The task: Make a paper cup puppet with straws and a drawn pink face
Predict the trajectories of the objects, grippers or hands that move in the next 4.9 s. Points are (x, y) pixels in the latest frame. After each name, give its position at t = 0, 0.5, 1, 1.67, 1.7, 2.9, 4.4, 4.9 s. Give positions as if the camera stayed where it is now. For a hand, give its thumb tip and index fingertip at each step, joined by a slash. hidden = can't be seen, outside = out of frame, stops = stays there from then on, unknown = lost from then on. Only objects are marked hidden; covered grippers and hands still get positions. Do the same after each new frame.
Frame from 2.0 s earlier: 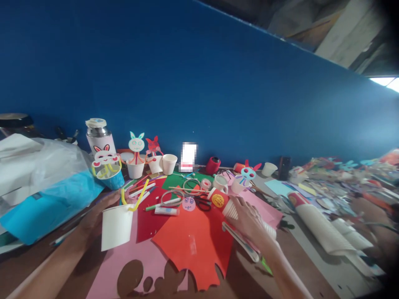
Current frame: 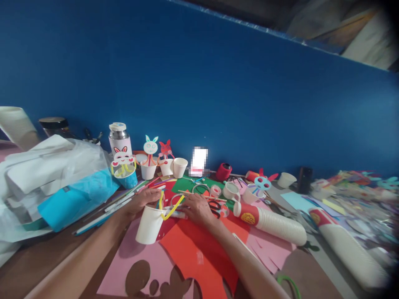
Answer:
white paper cup with bent straws: (151, 230) (156, 233) (159, 237) (155, 236) (154, 238) (155, 238) (159, 231) (152, 239)
thin roll of clear tape: (184, 193) (185, 189) (183, 191) (178, 196) (177, 197) (179, 201) (181, 207) (186, 212)
right hand: (183, 208)/(182, 208) (189, 199)/(187, 200) (188, 201)/(186, 203) (186, 206)/(181, 210) (186, 206)/(181, 210) (190, 193)/(185, 195) (187, 196)/(186, 202) (187, 198)/(188, 204)

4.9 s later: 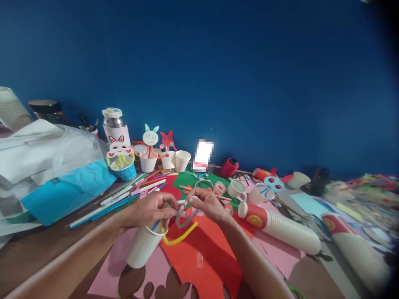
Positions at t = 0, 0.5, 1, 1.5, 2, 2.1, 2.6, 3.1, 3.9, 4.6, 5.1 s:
white paper cup with bent straws: (145, 244) (146, 244) (146, 245) (148, 244) (147, 246) (147, 246) (147, 247) (147, 248) (152, 239) (154, 241) (147, 247)
thin roll of clear tape: (185, 215) (186, 220) (187, 220) (184, 216) (183, 210) (183, 210) (182, 210) (182, 209) (182, 211) (183, 210) (184, 205)
left hand: (181, 212)/(178, 213) (181, 217)/(178, 217) (175, 218)/(176, 220) (173, 215)/(174, 216) (178, 211)/(177, 211) (176, 212)/(177, 211) (171, 213)/(175, 211) (171, 214)/(175, 212) (177, 207)/(177, 208) (176, 206)/(177, 208) (180, 204)/(173, 214)
right hand: (187, 198)/(188, 204) (182, 204)/(185, 210) (180, 207)/(182, 212) (181, 205)/(181, 209) (181, 207)/(180, 209) (181, 208)/(180, 211) (180, 208)/(179, 210) (179, 208)/(179, 211) (181, 201)/(183, 205) (184, 198)/(185, 201) (182, 202)/(181, 205)

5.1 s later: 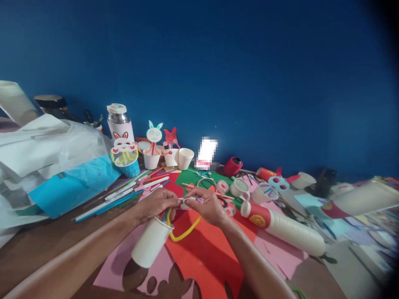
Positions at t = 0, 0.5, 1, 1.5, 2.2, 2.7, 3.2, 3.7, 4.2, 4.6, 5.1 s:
white paper cup with bent straws: (151, 243) (152, 242) (152, 242) (153, 239) (158, 235) (159, 237) (164, 239) (160, 247) (168, 244) stops
left hand: (184, 202)/(177, 211) (179, 204)/(176, 209) (177, 206)/(177, 209) (176, 201)/(175, 203) (176, 194)/(175, 196) (178, 195)/(176, 198) (182, 188)/(180, 199) (184, 193)/(179, 201) (183, 195)/(181, 199) (185, 196)/(184, 200) (184, 198)/(181, 200)
right hand: (185, 200)/(185, 203) (183, 203)/(183, 205) (181, 206)/(181, 210) (192, 193)/(192, 195) (194, 187)/(189, 183) (182, 199)/(178, 192) (186, 194)/(188, 198) (182, 196)/(185, 199) (186, 195)/(185, 198) (189, 194)/(184, 196) (187, 197)/(182, 195)

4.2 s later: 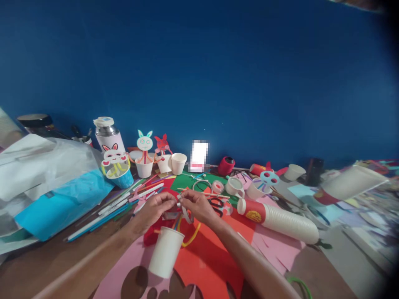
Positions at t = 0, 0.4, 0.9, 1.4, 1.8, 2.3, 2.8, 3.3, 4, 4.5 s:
thin roll of clear tape: (186, 212) (180, 206) (179, 206) (176, 204) (176, 202) (176, 200) (176, 199) (179, 199) (172, 189) (166, 183)
left hand: (177, 200)/(176, 204) (179, 201)/(179, 205) (177, 203)/(175, 205) (174, 204)/(172, 205) (173, 203)/(170, 204) (174, 201)/(171, 203) (173, 199)/(171, 202) (177, 200)/(179, 198) (171, 190)/(169, 195) (168, 196)/(168, 199)
right hand: (180, 200)/(180, 203) (183, 199)/(178, 201) (181, 201)/(176, 201) (179, 202)/(175, 200) (180, 199)/(176, 195) (184, 197)/(181, 191) (185, 197)/(181, 192) (185, 195)/(183, 191) (185, 192)/(182, 193) (180, 197)/(181, 198)

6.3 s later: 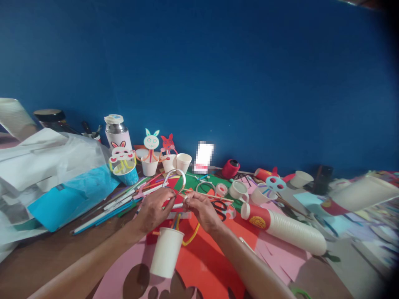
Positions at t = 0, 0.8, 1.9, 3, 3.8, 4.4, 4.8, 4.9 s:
thin roll of clear tape: (175, 183) (178, 184) (183, 190) (183, 196) (180, 197) (179, 199) (187, 192) (187, 192)
left hand: (173, 197)/(176, 199) (175, 198)/(178, 200) (180, 202)/(181, 206) (180, 201)/(181, 202) (179, 195)/(177, 202) (180, 195)/(183, 200) (177, 203)/(189, 198) (177, 204)/(191, 198)
right hand: (186, 201)/(188, 203) (191, 191)/(189, 191) (186, 196)/(184, 199) (185, 200)/(183, 205) (183, 203)/(180, 196) (184, 201)/(181, 199) stops

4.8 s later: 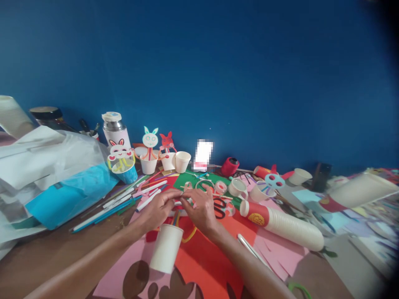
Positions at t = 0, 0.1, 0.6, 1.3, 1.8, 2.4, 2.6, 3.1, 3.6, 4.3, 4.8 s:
thin roll of clear tape: (186, 190) (186, 190) (184, 192) (182, 199) (180, 200) (175, 195) (174, 193) (172, 192) (170, 191) (161, 184) (162, 186)
left hand: (176, 201)/(188, 196) (176, 202)/(190, 195) (175, 204)/(191, 195) (178, 197)/(185, 196) (177, 194)/(176, 189) (178, 191)/(176, 195) (178, 190)/(177, 195) (181, 194)/(178, 199) (168, 185)/(167, 187) (155, 180)/(153, 183) (156, 182)/(158, 185)
right hand: (182, 198)/(180, 198) (183, 197)/(181, 198) (187, 197)/(183, 200) (188, 195)/(186, 201) (189, 195)/(184, 199) (185, 196)/(179, 198) (185, 194)/(180, 194) (181, 200)/(179, 202) (186, 197)/(185, 201) (203, 184)/(202, 188) (205, 183)/(205, 186)

